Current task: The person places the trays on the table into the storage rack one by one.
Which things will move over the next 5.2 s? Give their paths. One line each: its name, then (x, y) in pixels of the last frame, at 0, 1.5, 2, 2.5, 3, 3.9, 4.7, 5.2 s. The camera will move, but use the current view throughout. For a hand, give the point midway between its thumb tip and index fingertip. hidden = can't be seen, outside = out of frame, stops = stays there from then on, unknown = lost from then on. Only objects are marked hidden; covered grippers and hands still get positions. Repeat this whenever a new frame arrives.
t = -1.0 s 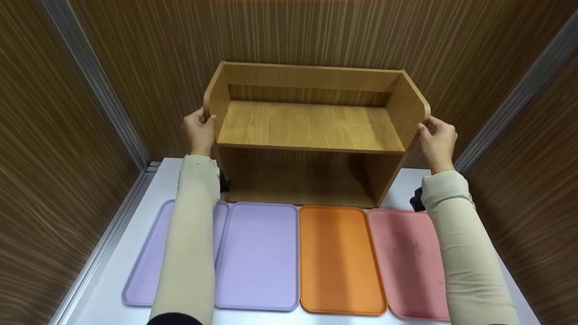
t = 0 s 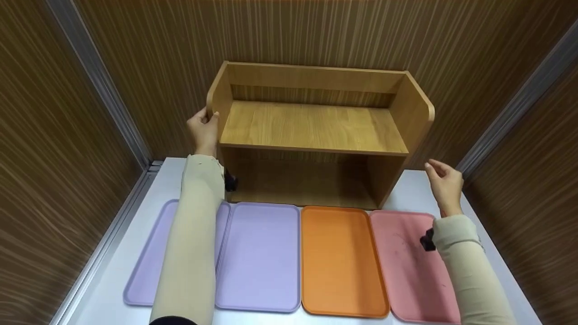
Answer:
right hand: (433, 159) (464, 248) (463, 254) (461, 258) (460, 264) (464, 261) (465, 262) (470, 258)

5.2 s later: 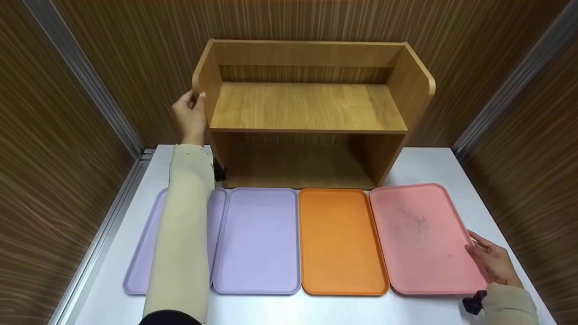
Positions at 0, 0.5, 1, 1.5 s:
stained pink tray: (425, 237) (420, 231) (398, 229) hidden
right hand: (469, 233) (465, 229) (443, 224) unknown

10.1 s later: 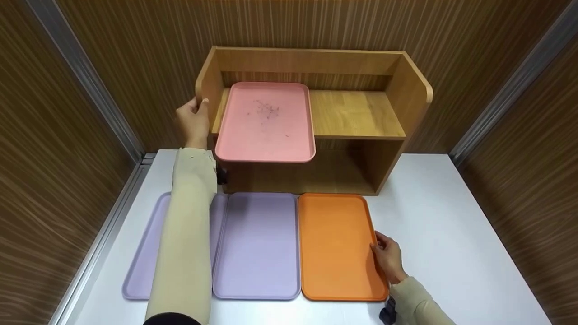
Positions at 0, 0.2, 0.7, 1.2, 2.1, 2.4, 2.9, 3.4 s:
orange tray: (341, 246) (341, 246) (345, 248) (345, 248) (350, 248) (354, 244) (366, 231) hidden
right hand: (377, 235) (379, 234) (382, 232) (382, 232) (388, 228) (393, 225) (410, 216) unknown

